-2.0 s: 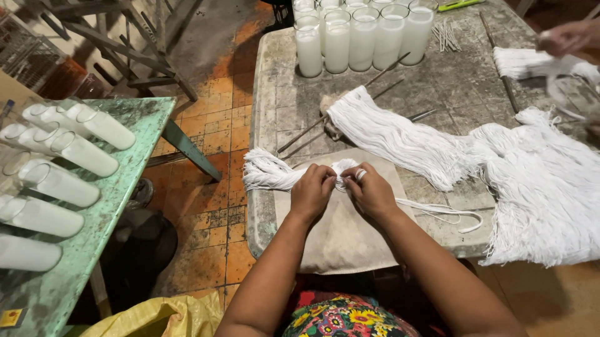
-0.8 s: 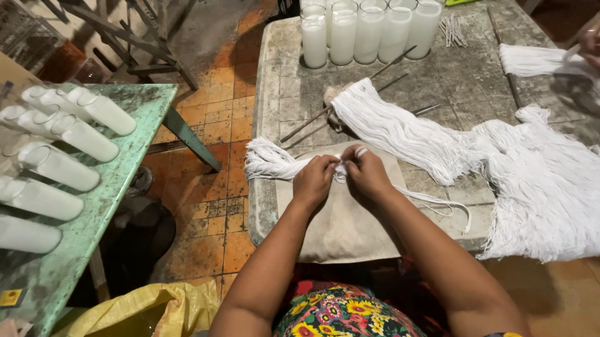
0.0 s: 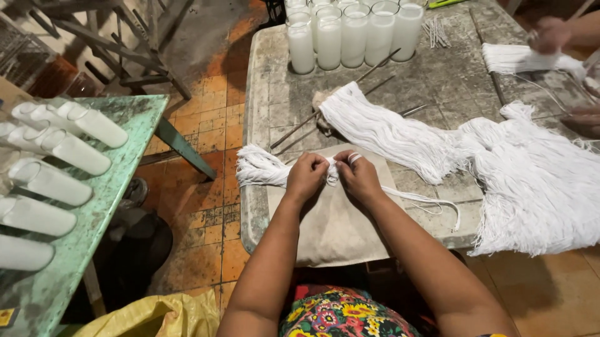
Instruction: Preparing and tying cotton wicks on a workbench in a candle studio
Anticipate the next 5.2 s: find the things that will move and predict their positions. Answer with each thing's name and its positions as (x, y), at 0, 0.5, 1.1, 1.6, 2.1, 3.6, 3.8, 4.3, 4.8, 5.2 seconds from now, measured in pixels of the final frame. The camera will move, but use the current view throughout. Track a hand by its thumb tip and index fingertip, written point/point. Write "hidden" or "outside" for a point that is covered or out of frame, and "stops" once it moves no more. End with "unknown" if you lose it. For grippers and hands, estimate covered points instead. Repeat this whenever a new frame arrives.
bunch of looped white wicks: (414, 197) (415, 197) (416, 197) (430, 190) (480, 165) (428, 232) (431, 230) stops
white cotton wick strand: hidden hidden hidden (380, 184) hidden (378, 200) (381, 198) (369, 202) (365, 201) (366, 197)
left hand: (328, 163)/(325, 163) (330, 165)/(327, 164) (331, 171)/(329, 163) (328, 171)/(328, 164) (348, 162)/(349, 151) (310, 203)/(307, 201) (309, 201)/(306, 202) (285, 196)/(282, 199) (281, 201)/(277, 201) (281, 205)/(278, 204)
right hand: (338, 162)/(336, 157) (333, 165)/(333, 160) (340, 159)/(340, 157) (431, 125)/(426, 132) (465, 170)/(456, 163) (451, 177)/(450, 183) (461, 175)/(461, 186) (455, 174)/(455, 188) (450, 173)/(452, 191) (460, 172)/(449, 189)

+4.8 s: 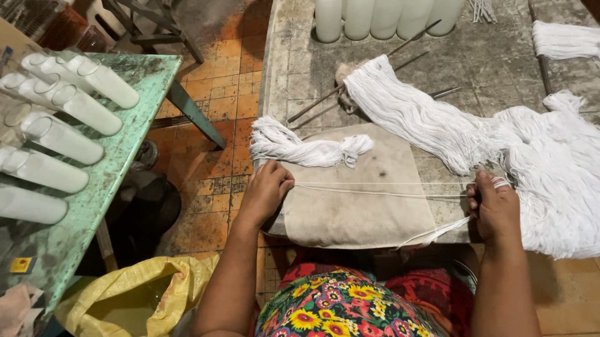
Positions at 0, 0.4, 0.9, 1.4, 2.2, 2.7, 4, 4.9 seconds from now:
bunch of looped white wicks: (448, 227) (450, 230) (479, 231) (428, 201) (395, 232) (396, 237) (489, 200) (464, 210)
white cotton wick strand: (382, 190) (383, 186) (395, 184) (328, 189) (313, 191) (315, 192) hidden hidden
left hand: (293, 182)/(289, 182) (292, 186)/(289, 185) (296, 180)/(292, 176) (391, 200)/(394, 185) (381, 193)/(380, 187) (383, 198)/(381, 194) (362, 195)/(362, 195) (348, 146)/(345, 143)
right hand: (480, 169)/(478, 188) (491, 168)/(475, 185) (495, 189)/(500, 187) (392, 197)/(395, 193) (388, 201)/(388, 199) (398, 197)/(398, 194) (599, 215)/outside (350, 148)/(345, 141)

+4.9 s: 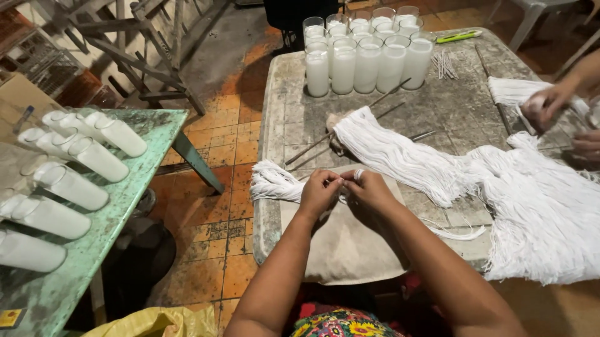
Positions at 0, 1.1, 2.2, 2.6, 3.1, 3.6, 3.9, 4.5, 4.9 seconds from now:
bunch of looped white wicks: (452, 234) (434, 197) (453, 252) (445, 252) (441, 200) (465, 246) (407, 238) (400, 228) (408, 226)
white cotton wick strand: hidden (390, 206) (393, 221) (375, 225) (334, 227) (389, 201) (311, 222) (309, 222) (306, 222)
left hand: (342, 180)/(339, 177) (390, 218)/(395, 218) (314, 209)/(313, 211) (300, 221)/(297, 220) (294, 221)/(292, 219) (286, 212)/(285, 209) (372, 221)/(379, 206) (386, 237)/(387, 233) (374, 216)/(373, 212)
right hand: (343, 182)/(339, 175) (410, 207)/(404, 206) (481, 215)/(478, 205) (453, 218)/(454, 196) (415, 215)/(406, 166) (491, 195)/(517, 167) (384, 238)/(388, 204) (385, 226)/(378, 231) (380, 225)/(380, 227)

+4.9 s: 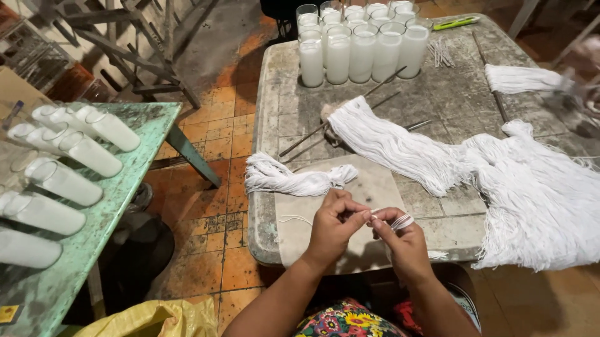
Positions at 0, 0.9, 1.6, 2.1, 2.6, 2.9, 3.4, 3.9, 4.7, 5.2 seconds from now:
bunch of looped white wicks: (402, 223) (400, 225) (388, 235) (405, 239) (437, 250) (453, 255) (439, 250) (423, 226) (413, 222) (419, 235)
left hand: (368, 213)/(367, 209) (368, 217)/(366, 218) (370, 220)/(369, 216) (386, 236)/(385, 231) (333, 177)/(332, 176) (337, 177)/(335, 175) (334, 172)/(335, 169) (329, 167)/(333, 166) (333, 167)/(335, 168) (342, 172)/(343, 167)
right hand: (374, 221)/(375, 224) (372, 221)/(373, 220) (398, 217)/(394, 222) (384, 252)/(371, 234) (548, 193)/(543, 189) (357, 170)/(354, 159) (336, 178)/(339, 174) (401, 170)/(399, 164) (379, 182)/(380, 181) unknown

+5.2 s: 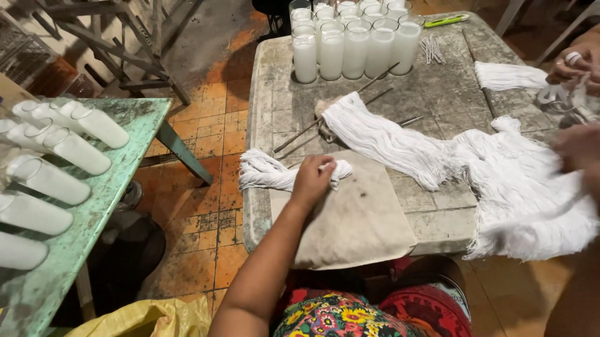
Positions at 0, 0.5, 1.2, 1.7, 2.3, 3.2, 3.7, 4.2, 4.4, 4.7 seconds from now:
bunch of looped white wicks: (410, 227) (416, 240) (460, 202) (456, 240) (465, 202) (390, 223) (406, 236) (364, 254) (398, 224) (405, 227)
white cotton wick strand: hidden (380, 199) (376, 213) (370, 214) (367, 214) (300, 211) (301, 211) (301, 210) (295, 211) (298, 216)
left hand: (335, 166)/(335, 161) (357, 202)/(360, 208) (310, 202)/(309, 198) (289, 200)/(288, 201) (285, 216)/(282, 215) (349, 212)/(357, 198) (362, 219)/(361, 218) (372, 233)/(373, 227) (362, 215)/(362, 210) (367, 224)/(367, 221)

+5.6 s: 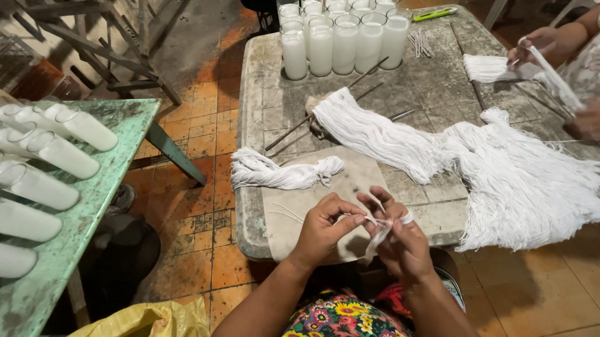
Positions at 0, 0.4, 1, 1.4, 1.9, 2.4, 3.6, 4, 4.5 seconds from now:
bunch of looped white wicks: (380, 236) (393, 238) (450, 218) (435, 210) (437, 212) (498, 175) (427, 230) stops
white cotton wick strand: (291, 213) (304, 219) hidden hidden hidden hidden hidden hidden hidden
left hand: (362, 218)/(362, 214) (373, 228)/(377, 227) (330, 168)/(326, 165) (327, 168)/(323, 167) (321, 159)/(324, 163) (319, 161)/(320, 166) (287, 197)/(287, 197) (285, 205)/(284, 202) (311, 213)/(309, 214)
right hand: (387, 226)/(387, 227) (408, 219)/(408, 194) (383, 157)/(381, 152) (336, 157)/(332, 151) (338, 160)/(337, 163) (559, 118)/(547, 127) (452, 188)/(453, 191) (460, 187)/(458, 194) (455, 188)/(457, 191)

